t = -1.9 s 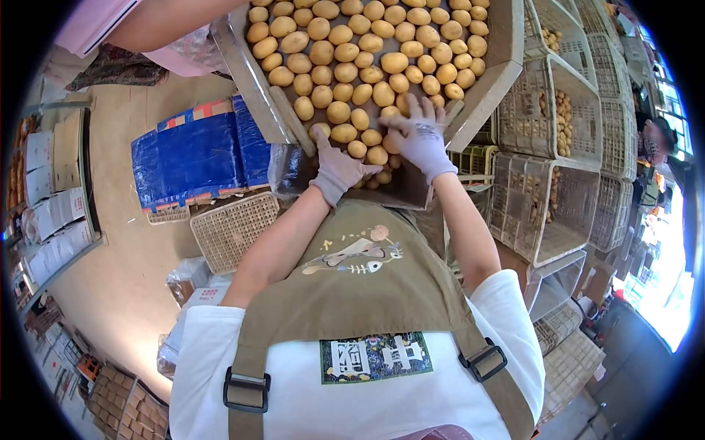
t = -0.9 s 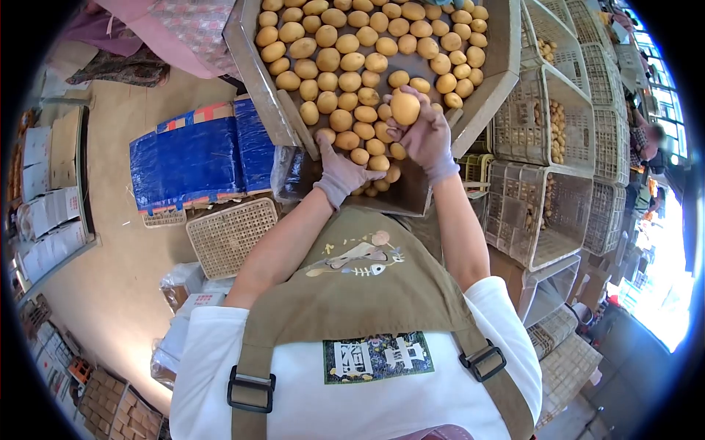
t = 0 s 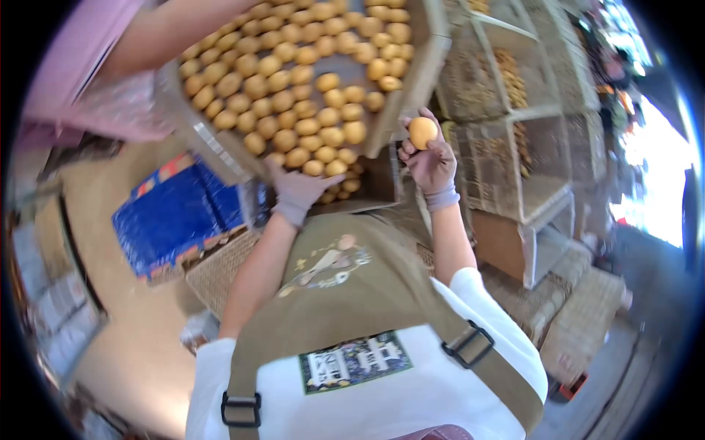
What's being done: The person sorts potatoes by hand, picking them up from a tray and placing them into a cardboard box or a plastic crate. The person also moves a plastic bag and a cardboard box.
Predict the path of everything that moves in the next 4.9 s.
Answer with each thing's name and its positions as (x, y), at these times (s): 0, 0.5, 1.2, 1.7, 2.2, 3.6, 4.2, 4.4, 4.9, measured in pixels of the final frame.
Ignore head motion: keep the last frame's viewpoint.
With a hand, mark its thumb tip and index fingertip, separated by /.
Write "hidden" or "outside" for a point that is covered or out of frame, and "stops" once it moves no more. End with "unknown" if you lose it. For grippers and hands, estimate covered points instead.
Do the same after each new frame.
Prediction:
left hand: (270, 152)/(309, 139) (281, 144)/(317, 135) (266, 160)/(305, 149) (267, 158)/(304, 145) (270, 159)/(302, 155) (263, 161)/(299, 150) (286, 157)/(301, 155) stops
right hand: (436, 144)/(428, 113) (510, 170)/(507, 161) (301, 117)/(305, 96) (410, 171)/(410, 153) (315, 156)/(296, 138) (334, 173)/(324, 155) (332, 130)/(328, 113) (325, 118)/(325, 97) (329, 152)/(319, 125)

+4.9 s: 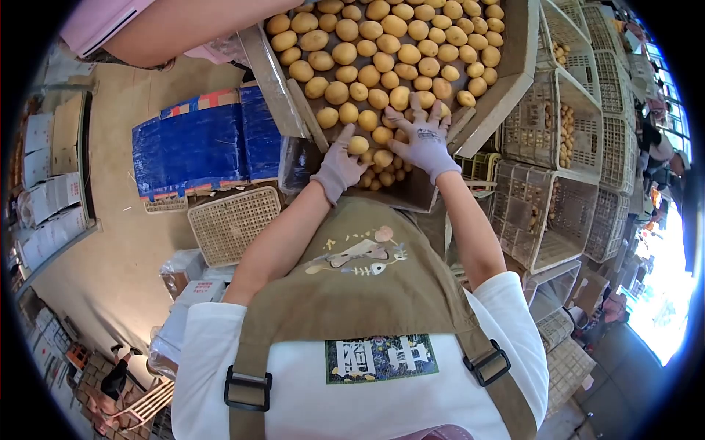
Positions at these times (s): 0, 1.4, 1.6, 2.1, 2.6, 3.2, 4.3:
left hand: (347, 125)/(359, 129) (325, 124)/(362, 128) (328, 128)/(359, 132) (328, 129)/(371, 134) (329, 128)/(371, 129) (344, 132)/(356, 136) (327, 129)/(363, 137)
right hand: (392, 140)/(391, 111) (493, 99)/(493, 84) (450, 88)/(458, 81) (370, 114)/(373, 102) (549, 124)/(564, 115) (408, 137)/(409, 123) (337, 64)/(341, 44)

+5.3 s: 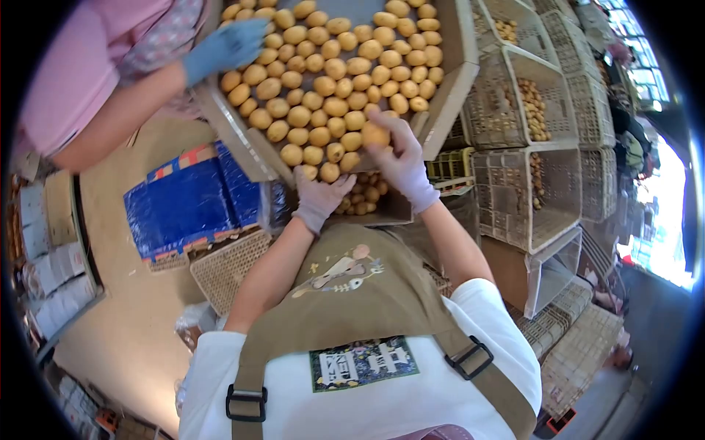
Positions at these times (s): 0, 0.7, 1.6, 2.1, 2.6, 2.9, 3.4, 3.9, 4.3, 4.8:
yellow potato: hidden hidden (300, 108) (300, 108) (450, 95) hidden hidden hidden hidden hidden
yellow potato: hidden hidden hidden hidden hidden hidden hidden (298, 139) (295, 140) (490, 73)
left hand: (297, 160)/(328, 151) (313, 163)/(324, 162) (293, 161)/(325, 148) (295, 160)/(327, 149) (295, 161)/(327, 150) (307, 160)/(329, 156) (297, 159)/(323, 161) (290, 158)/(325, 154) stops
right hand: (378, 144)/(371, 120) (360, 157)/(357, 132) (417, 108)/(418, 91) (299, 120)/(299, 106) (427, 94)/(433, 76) (362, 151)/(362, 135) (357, 142)/(355, 125) (357, 147)/(362, 137) (295, 135)/(295, 125) (451, 94)/(462, 81)

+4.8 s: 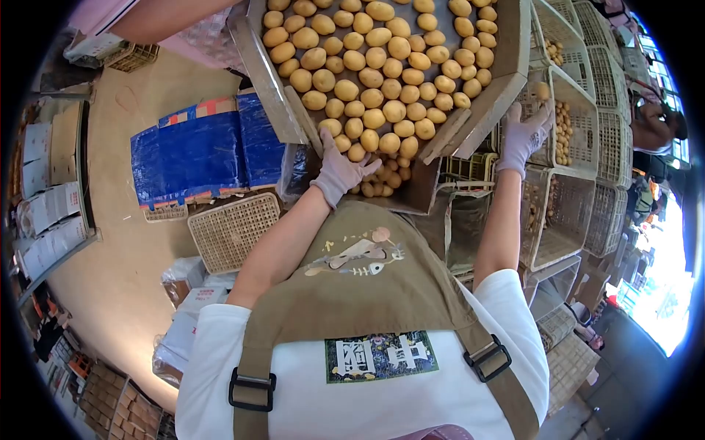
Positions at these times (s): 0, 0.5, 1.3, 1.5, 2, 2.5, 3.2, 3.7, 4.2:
left hand: (322, 126)/(357, 130) (343, 134)/(349, 135) (329, 124)/(363, 131) (323, 125)/(363, 131) (324, 125)/(361, 131) (335, 130)/(353, 132) (323, 128)/(358, 130) (326, 126)/(361, 128) (328, 123)/(360, 124)
right hand: (502, 101)/(516, 91) (388, 133)/(391, 107) (393, 81)/(391, 61) (395, 85)/(395, 65) (458, 143)/(468, 121) (391, 114)/(396, 90) (353, 97)/(345, 85) (433, 67)/(432, 43) (438, 113)/(444, 96)

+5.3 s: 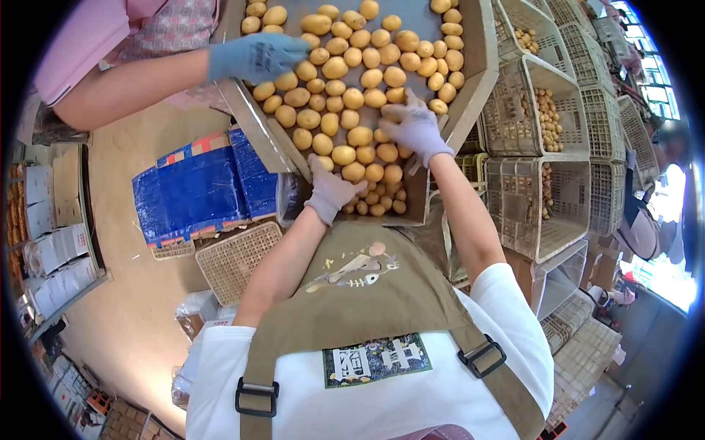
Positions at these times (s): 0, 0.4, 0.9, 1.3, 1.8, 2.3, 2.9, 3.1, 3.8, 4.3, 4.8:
yellow potato: hidden (399, 60) (556, 203) hidden hidden hidden hidden hidden hidden hidden hidden
round yellow potato: hidden hidden hidden hidden hidden (437, 65) (437, 65) (437, 65) (450, 135) hidden hidden
left hand: (312, 153)/(343, 154) (311, 153)/(344, 149) (327, 146)/(357, 141) (316, 152)/(348, 145) (322, 155)/(344, 154) (313, 152)/(346, 148) (326, 145)/(352, 139) (318, 149)/(350, 145) (316, 146)/(350, 139) (336, 158)/(349, 150) (309, 151)/(345, 146)
right hand: (388, 119)/(389, 102) (396, 59)/(406, 47) (561, 212)/(558, 205) (522, 164)/(522, 155) (400, 123)/(400, 110) (427, 96)/(440, 82) (544, 158)/(546, 146) (447, 71)/(450, 56) (446, 141)/(465, 120) (395, 152)/(397, 128) (365, 167)/(359, 147)

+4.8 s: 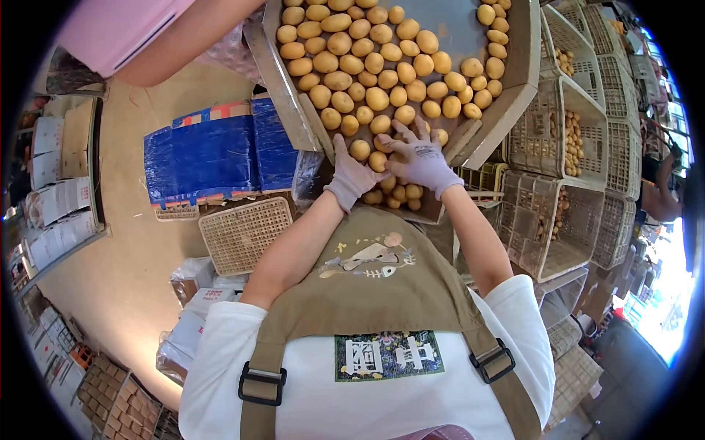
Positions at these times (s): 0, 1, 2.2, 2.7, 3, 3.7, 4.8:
small yellow potato: hidden hidden hidden (421, 26) (421, 26) (439, 98) hidden
left hand: (336, 132)/(372, 133) (333, 135)/(378, 139) (353, 142)/(373, 138) (335, 135)/(375, 134) stops
right hand: (392, 158)/(388, 137) (373, 155)/(368, 119) (397, 126)/(393, 111) (463, 106)/(466, 89) (439, 153)/(441, 128) (430, 111)/(433, 94) (407, 117)/(408, 108)

